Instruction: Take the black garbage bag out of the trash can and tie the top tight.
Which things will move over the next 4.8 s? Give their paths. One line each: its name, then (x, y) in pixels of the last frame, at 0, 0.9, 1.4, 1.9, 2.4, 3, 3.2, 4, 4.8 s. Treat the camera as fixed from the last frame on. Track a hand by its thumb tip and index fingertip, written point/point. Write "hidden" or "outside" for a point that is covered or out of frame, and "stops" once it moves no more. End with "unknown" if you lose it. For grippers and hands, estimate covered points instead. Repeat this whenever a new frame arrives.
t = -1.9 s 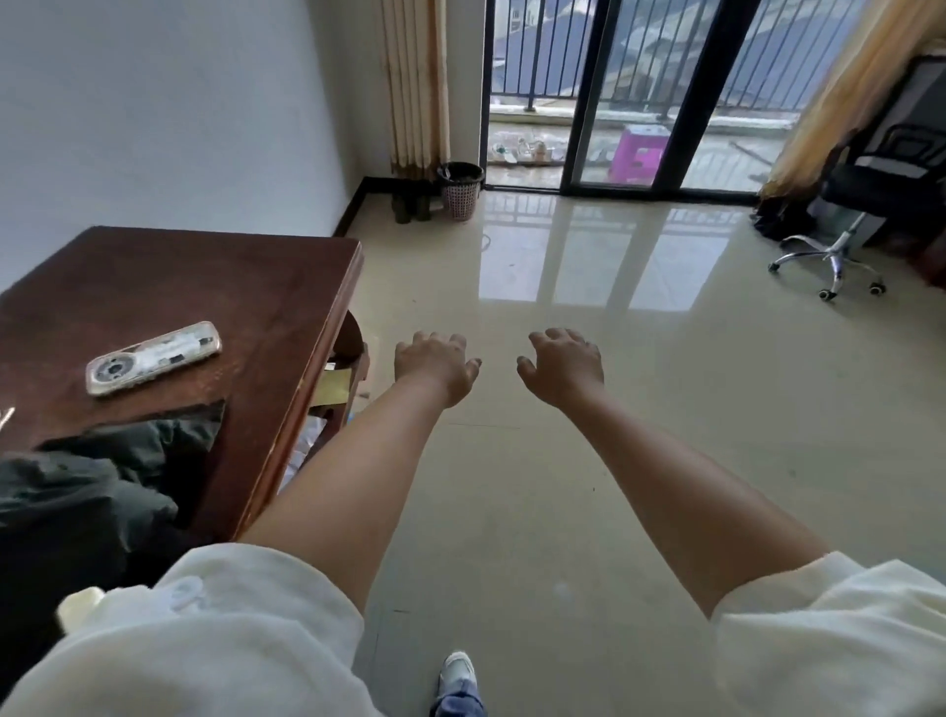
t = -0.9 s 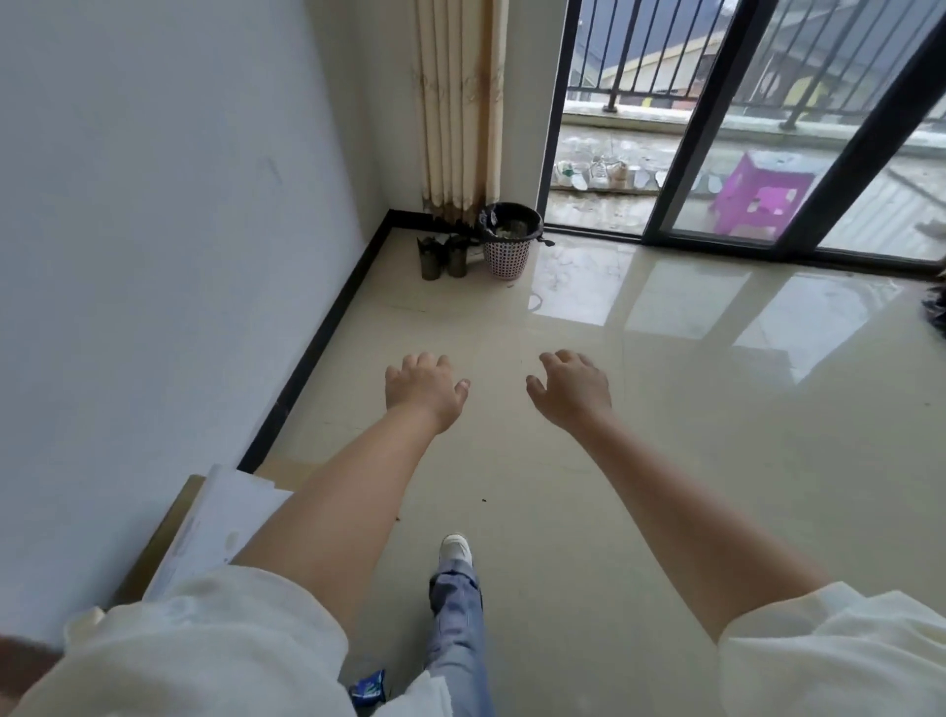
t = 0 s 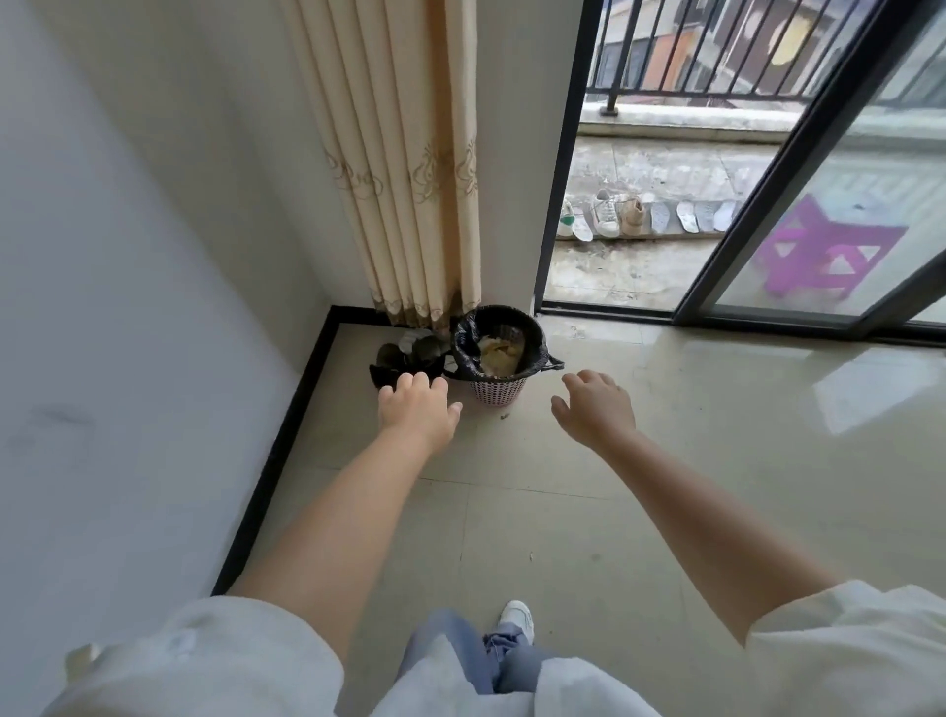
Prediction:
black garbage bag with food scraps: (500, 344) (500, 344) (498, 346) (495, 345) (496, 346) (495, 341) (491, 336) (526, 289) (578, 378)
left hand: (454, 400)/(434, 389) (477, 364)/(475, 356) (484, 370)/(479, 373) (463, 357)/(464, 351) (451, 340)/(447, 348) (463, 317)/(462, 317) (467, 291)/(462, 298) (565, 193)/(565, 195) (619, 325)/(616, 328)
right hand: (556, 396)/(566, 384) (517, 369)/(521, 359) (515, 374)/(517, 377) (519, 369)/(524, 347) (556, 356)/(564, 366) (530, 317)/(531, 320) (529, 284)/(526, 285) (608, 197)/(598, 202) (668, 359)/(656, 359)

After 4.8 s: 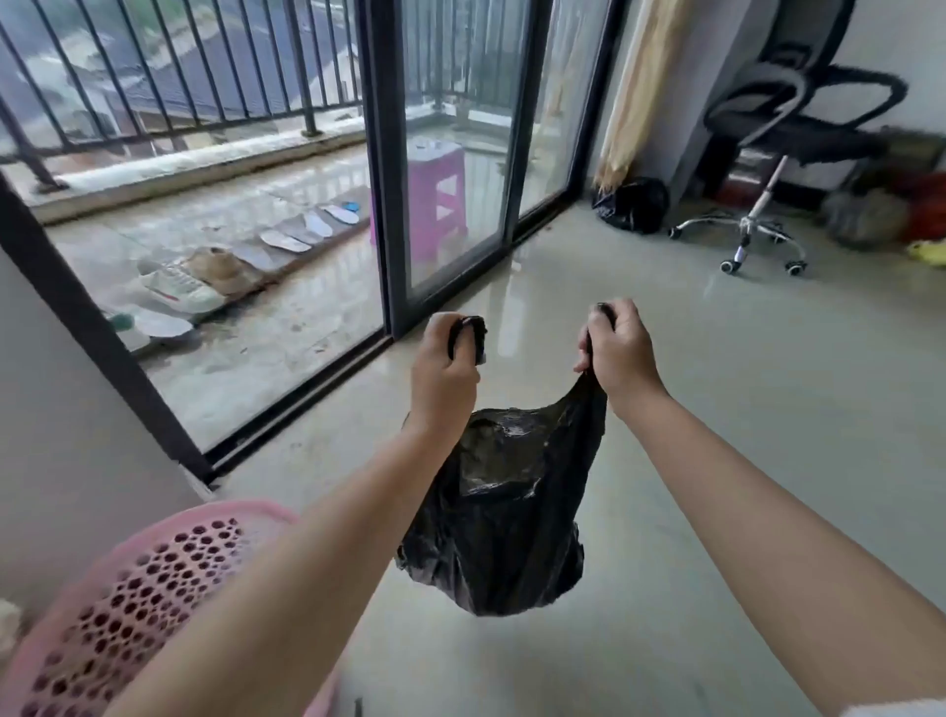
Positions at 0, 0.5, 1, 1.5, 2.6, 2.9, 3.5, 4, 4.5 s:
black garbage bag with food scraps: (500, 506) (514, 565) (513, 576) (527, 574) (536, 613) (544, 615) (540, 605) (544, 588) (552, 597)
left hand: (464, 324)/(478, 328) (493, 483)/(429, 426) (453, 473)/(458, 480) (473, 484)/(485, 504) (496, 568)/(503, 570) (513, 519)/(535, 561) (524, 562)/(520, 552) (487, 513)/(502, 507) (487, 542)/(502, 534)
right hand: (594, 308)/(593, 320) (627, 425)/(583, 409) (536, 521)/(533, 449) (563, 474)/(560, 481) (526, 522)/(528, 540) (525, 550)/(543, 566) (539, 537)/(542, 545) (534, 541)/(520, 538) (534, 523)/(518, 531)

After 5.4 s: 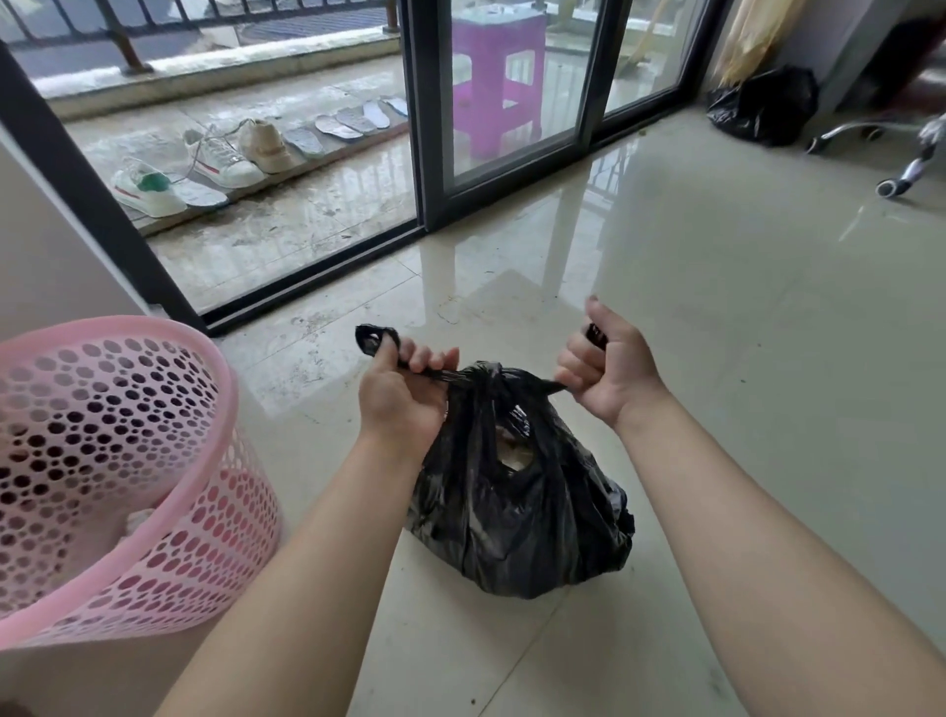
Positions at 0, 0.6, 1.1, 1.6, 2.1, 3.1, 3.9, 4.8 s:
black garbage bag with food scraps: (517, 495) (512, 534) (516, 527) (517, 536) (478, 554) (496, 561) (487, 502) (484, 583)
left hand: (389, 330)/(405, 358) (386, 426)/(379, 469) (415, 448)/(427, 446) (478, 394)/(495, 437) (504, 504)/(473, 453) (478, 441)/(487, 467) (462, 492)/(437, 475) (451, 464)/(449, 443)
right hand: (579, 297)/(598, 340) (578, 444)/(608, 449) (571, 475)/(585, 470) (562, 458)/(577, 471) (559, 419)/(558, 436) (534, 434)/(525, 442) (535, 472)/(532, 490) (489, 493)/(506, 502)

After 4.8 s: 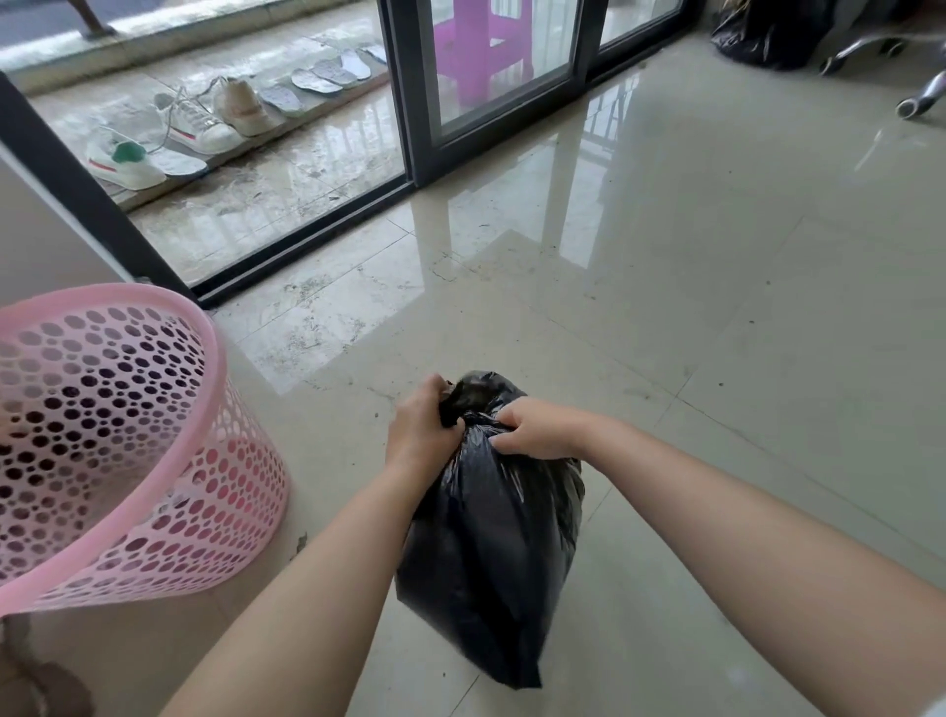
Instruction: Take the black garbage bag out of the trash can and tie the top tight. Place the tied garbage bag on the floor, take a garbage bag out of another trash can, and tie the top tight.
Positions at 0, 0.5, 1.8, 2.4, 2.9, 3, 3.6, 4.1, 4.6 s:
black garbage bag with food scraps: (491, 529) (509, 527) (495, 529) (493, 522) (499, 522) (502, 520) (500, 514) (703, 218) hidden
left hand: (451, 417)/(448, 396) (455, 430)/(478, 414) (446, 439)/(464, 430) (385, 338)/(396, 391) (432, 395)/(427, 434) (451, 385)/(434, 415) (510, 276)/(486, 293) unknown
right hand: (491, 442)/(508, 450) (501, 442)/(512, 446) (501, 414)/(462, 394) (501, 410)/(499, 411) (540, 458)/(536, 457) (537, 461)/(540, 459) (584, 363)/(570, 354) unknown

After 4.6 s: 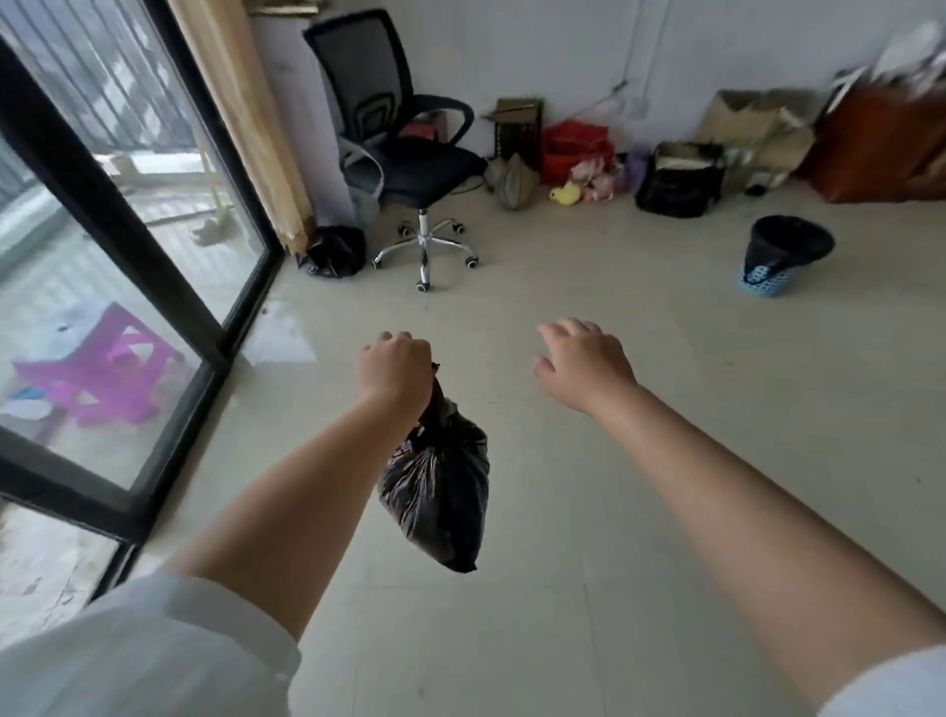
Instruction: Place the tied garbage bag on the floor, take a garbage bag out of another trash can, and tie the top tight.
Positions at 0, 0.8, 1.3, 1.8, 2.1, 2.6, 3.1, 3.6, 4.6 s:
black garbage bag with food scraps: (439, 485) (713, 346) (757, 257) (744, 241) (719, 246) (701, 265) (700, 275) stops
left hand: (415, 357)/(412, 355) (781, 208)/(775, 212) (807, 142)/(812, 145) (778, 146)/(777, 154) (757, 180)/(755, 184) (750, 221)/(747, 219) (801, 229)/(798, 230) (812, 263)/(799, 258) (803, 254)/(797, 249)
right hand: (539, 350)/(544, 326) (845, 210)/(852, 214) (896, 141)/(893, 145) (847, 145)/(846, 152) (816, 186)/(815, 192) (795, 229)/(793, 233) (832, 222)/(829, 225) (826, 258)/(815, 255) (816, 250)/(808, 246)

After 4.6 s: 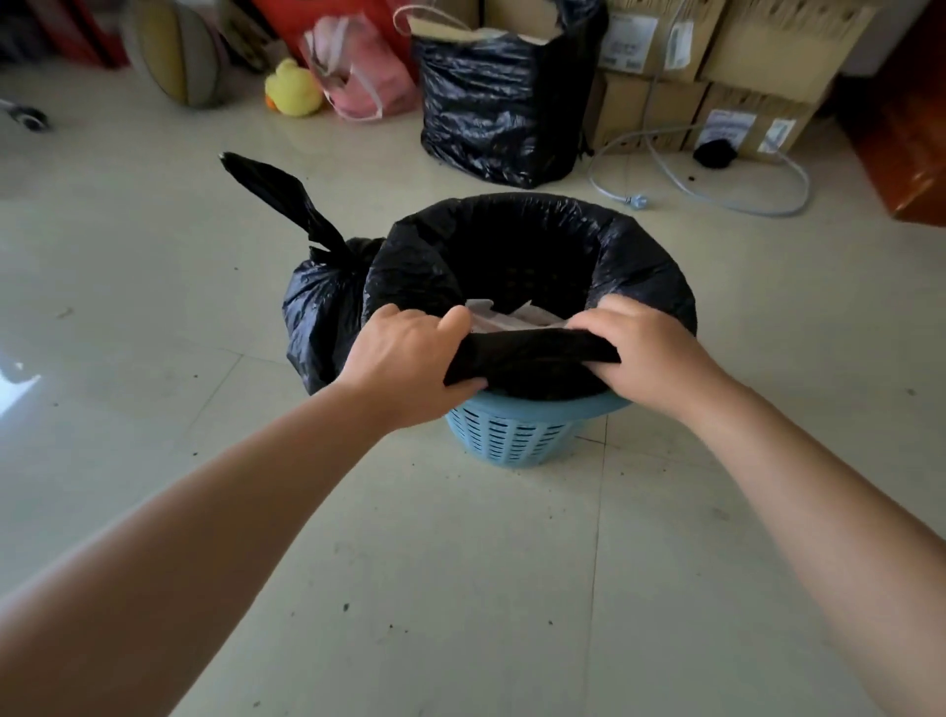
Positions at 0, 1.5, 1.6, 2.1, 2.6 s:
black garbage bag with paper waste: (525, 296) (539, 292) (536, 301) (512, 82) (33, 158)
left hand: (486, 370)/(456, 336) (409, 96)/(404, 151) outside/(399, 31) unknown
right hand: (582, 360)/(563, 329) (711, 102)/(720, 123) (713, 8)/(697, 52) unknown

